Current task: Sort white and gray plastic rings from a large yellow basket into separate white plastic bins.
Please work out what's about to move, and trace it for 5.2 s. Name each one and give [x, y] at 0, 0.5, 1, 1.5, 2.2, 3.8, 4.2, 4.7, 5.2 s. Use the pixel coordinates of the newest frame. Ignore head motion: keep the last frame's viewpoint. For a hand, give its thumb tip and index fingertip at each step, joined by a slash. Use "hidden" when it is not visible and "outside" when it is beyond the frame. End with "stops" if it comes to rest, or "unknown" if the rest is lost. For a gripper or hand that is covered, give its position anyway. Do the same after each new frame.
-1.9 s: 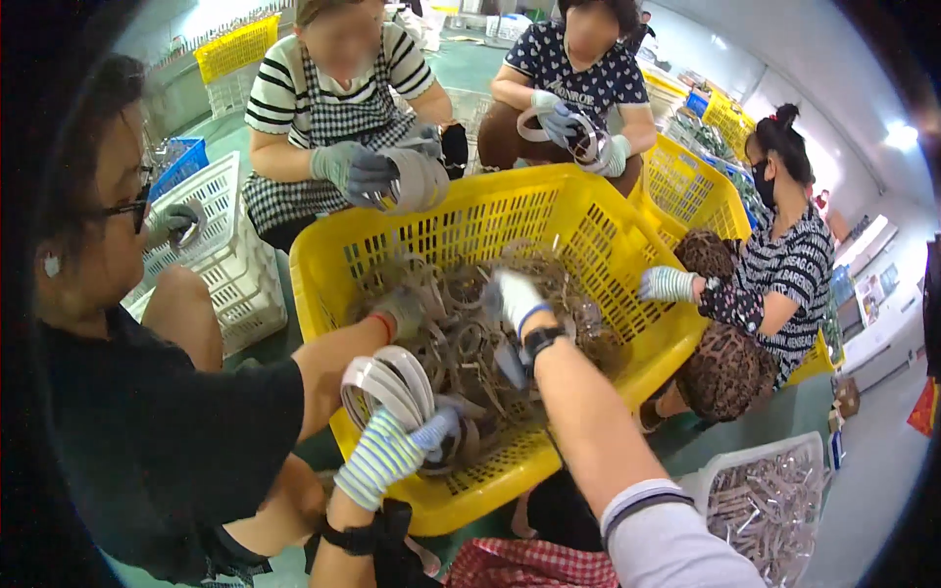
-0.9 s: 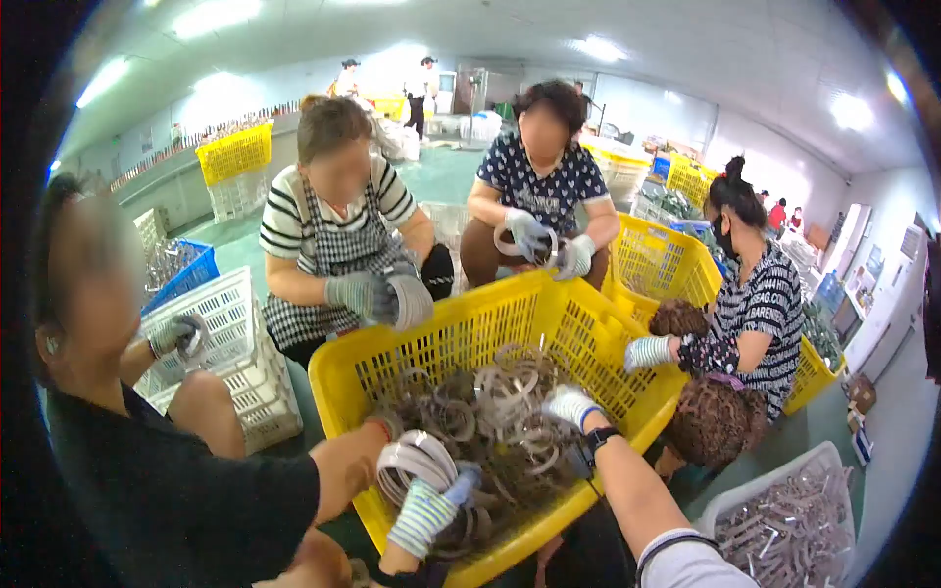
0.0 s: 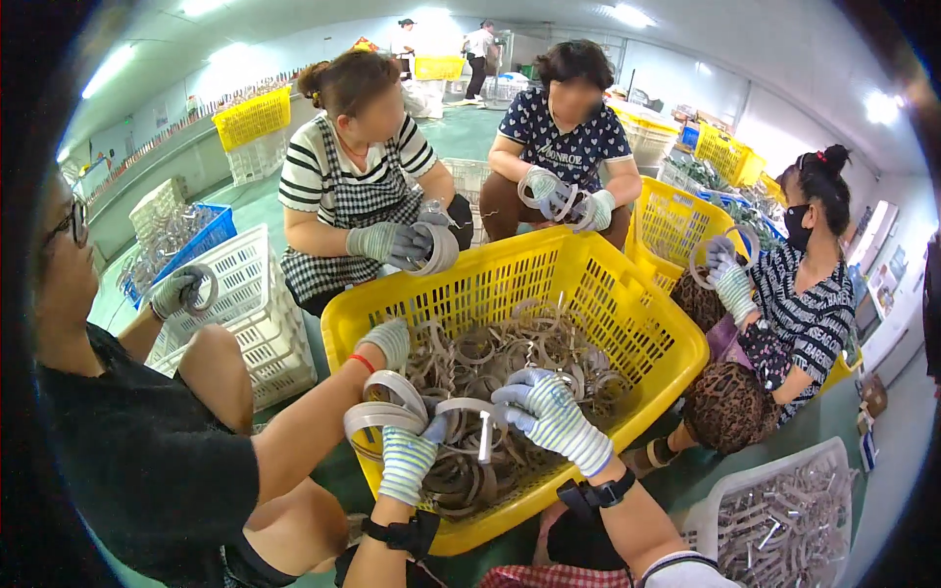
bunch of gray plastic rings: [385, 410] [402, 423] [384, 424] [387, 429] [387, 428] [387, 418] [384, 423] [378, 416] [378, 415]
three-pronged metal rack: [487, 428] [529, 363] [479, 456] [483, 432] [541, 392] [510, 374] [487, 384] [504, 371] [497, 382]
gray plastic ring: [468, 426] [473, 415] [431, 397] [444, 402] [443, 401] hidden hidden hidden hidden
left hand: [451, 420]/[424, 395] [444, 421]/[447, 412] [413, 410]/[413, 397] [439, 420]/[442, 422] [395, 407]/[410, 408] [409, 413]/[402, 401] [398, 406]/[400, 399] [381, 401]/[385, 396] [401, 401]/[397, 378]
right hand: [507, 413]/[502, 396] [551, 364]/[555, 351] [494, 437]/[487, 430] [489, 425]/[489, 400] [513, 397]/[511, 380] [510, 386]/[511, 404] [492, 409]/[495, 377] [494, 401]/[488, 404] [499, 408]/[497, 415]

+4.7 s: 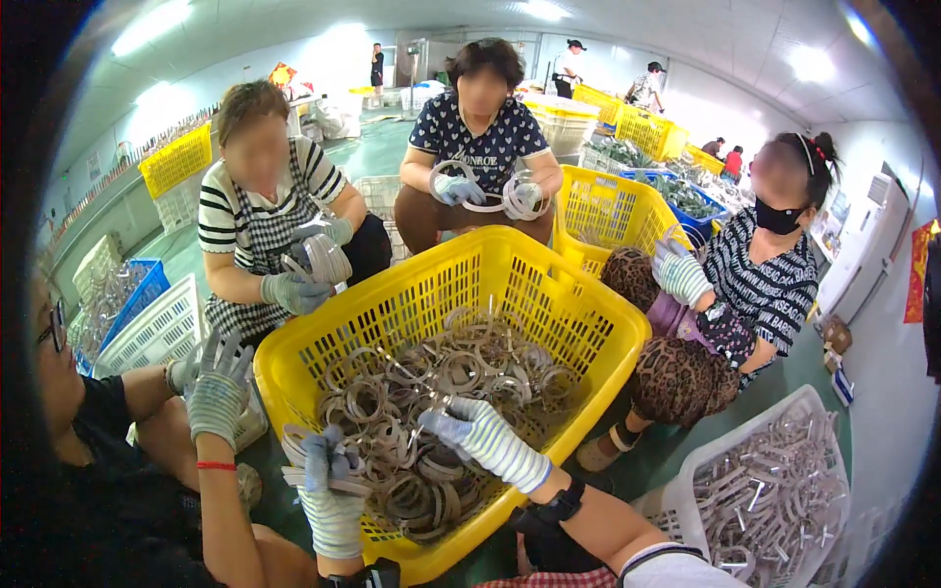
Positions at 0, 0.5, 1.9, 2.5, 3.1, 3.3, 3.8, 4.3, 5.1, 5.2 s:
bunch of gray plastic rings: [315, 460] [314, 460] [306, 467] [374, 465] [339, 465] [295, 469] [289, 468] [287, 467] [310, 460] [307, 456]
three-pronged metal rack: [431, 394] [426, 406] [423, 438] [460, 414] [472, 402] [457, 423] [436, 459] [428, 452] [449, 432] [442, 426]
gray plastic ring: hidden hidden hidden [409, 461] [418, 436] [358, 425] [357, 430] [359, 433] [385, 429] [377, 427]
left hand: [313, 445]/[318, 439] [332, 443]/[325, 419] [312, 444]/[322, 439] [362, 468]/[405, 483] [392, 462]/[396, 453] [336, 449]/[340, 440] [335, 448]/[337, 435] [336, 450]/[333, 438] [386, 483]/[368, 455] [382, 480]/[364, 461]
right hand: [425, 428]/[422, 430] [433, 433]/[434, 440] [440, 431]/[425, 451] [434, 446]/[423, 428] [446, 411]/[446, 400] [435, 436]/[434, 411] [440, 475]/[430, 444] [443, 457]/[424, 435] [465, 435]/[443, 413] [452, 431]/[440, 410]

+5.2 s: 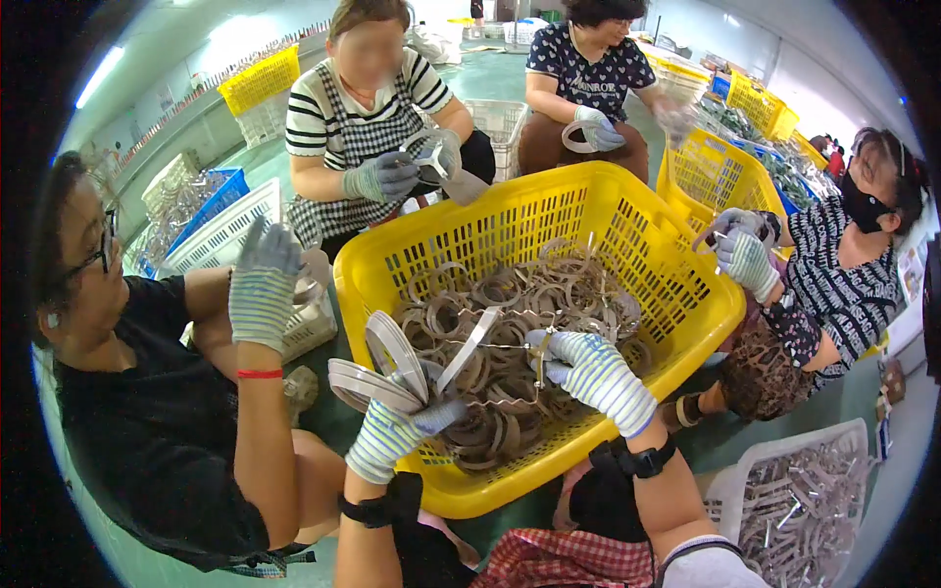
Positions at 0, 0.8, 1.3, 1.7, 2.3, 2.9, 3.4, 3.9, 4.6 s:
bunch of gray plastic rings: [382, 370] [397, 378] [411, 382] [408, 389] [393, 384] [378, 375] [378, 380] [381, 372] [444, 387]
three-pronged metal rack: [535, 360] [512, 355] [517, 347] [508, 349] [482, 352] [501, 356] [501, 353] [506, 350] [542, 358]
gray plastic ring: [466, 350] [498, 335] [505, 325] [496, 322] [470, 349] [481, 340] [490, 337] [489, 336] [541, 351]
left hand: [460, 408]/[444, 385] [471, 385]/[447, 343] [491, 391]/[461, 348] [493, 399]/[456, 347] [482, 395]/[450, 354] [468, 402]/[426, 347] [468, 388]/[437, 353] [463, 384]/[435, 344] [499, 422]/[504, 403]
right hand: [545, 368]/[537, 343] [516, 375]/[516, 386] [524, 356]/[525, 368] [519, 353]/[515, 379] [486, 373]/[480, 387] [516, 355]/[496, 397] [495, 364]/[486, 378] [530, 345]/[499, 395] [507, 395]/[496, 365]

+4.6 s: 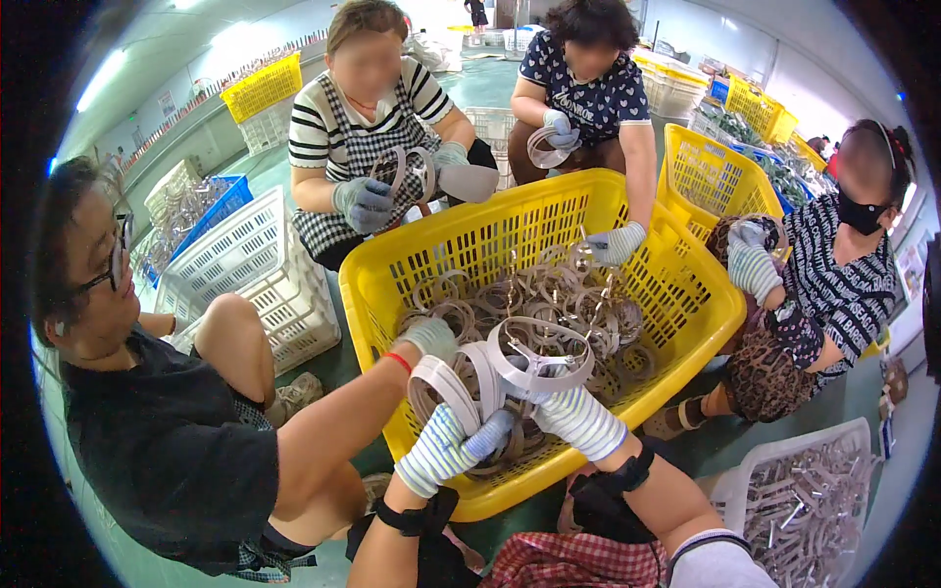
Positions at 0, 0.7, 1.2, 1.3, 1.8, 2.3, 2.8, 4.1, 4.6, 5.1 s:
bunch of gray plastic rings: [445, 391] [396, 382] [383, 386] [386, 385] [377, 381] [392, 388] [413, 392] [383, 385] [432, 381] [452, 389]
three-pronged metal rack: [541, 362] [571, 331] [554, 370] [551, 371] [544, 360] [549, 354] [539, 340] [520, 347] [570, 342] [567, 351]
gray plastic ring: [540, 354] [570, 325] [558, 368] [550, 370] [547, 357] [544, 349] [536, 336] [512, 340] [580, 318] [560, 351]
gray plastic ring: [479, 381] [467, 349] [455, 351] [451, 352] [448, 347] [470, 353] [481, 322] [478, 318] [586, 287] [576, 317]
left hand: [500, 424]/[505, 406] [456, 380]/[459, 376] [433, 375]/[438, 359] [439, 377]/[442, 361] [424, 375]/[429, 360] [474, 404]/[463, 371] [482, 398]/[473, 360] [458, 381]/[434, 335] [477, 395]/[492, 396] [505, 419]/[509, 396]
right hand: [507, 397]/[496, 368] [546, 354]/[542, 340] [578, 385]/[562, 356] [572, 385]/[561, 358] [571, 375]/[560, 346] [569, 363]/[558, 336] [551, 358]/[545, 332] [536, 351]/[533, 363] [540, 352]/[536, 366] [520, 382]/[509, 367]

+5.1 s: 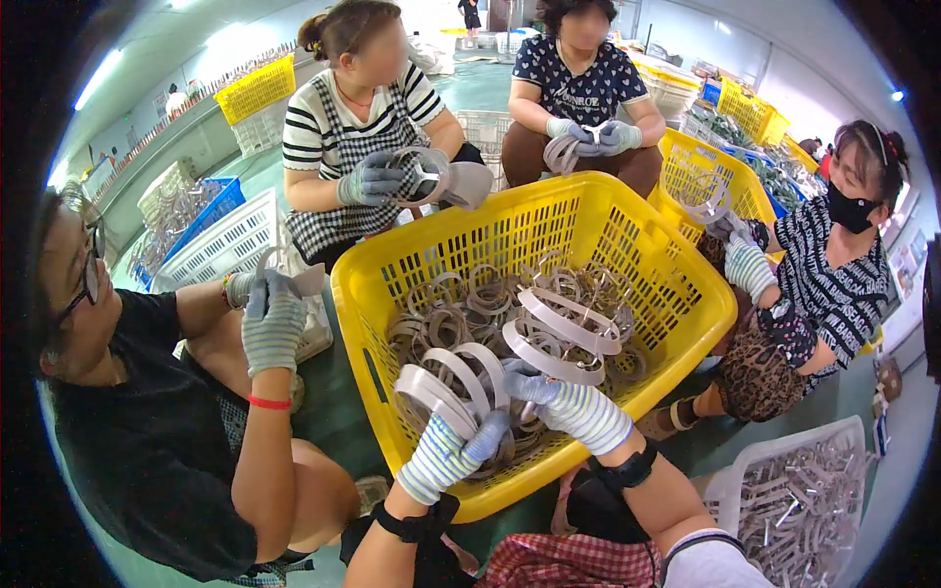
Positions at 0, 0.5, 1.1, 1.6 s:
bunch of gray plastic rings: [445, 391] [435, 390] [406, 394] [342, 374]
three-pronged metal rack: [560, 353] [564, 359] [580, 330] [522, 355]
gray plastic ring: [553, 353] [557, 362] [591, 315] [526, 356]
gray plastic ring: [569, 319] [578, 330] [604, 285] [498, 342]
gray plastic ring: [481, 376] [475, 375] [508, 367] [407, 341]
left hand: [498, 420]/[503, 397] [493, 415]/[488, 393] [479, 416]/[481, 397] [384, 362]/[393, 358]
right hand: [514, 384]/[503, 369] [511, 386]/[501, 354] [557, 327]/[535, 344] [524, 381]/[521, 356]

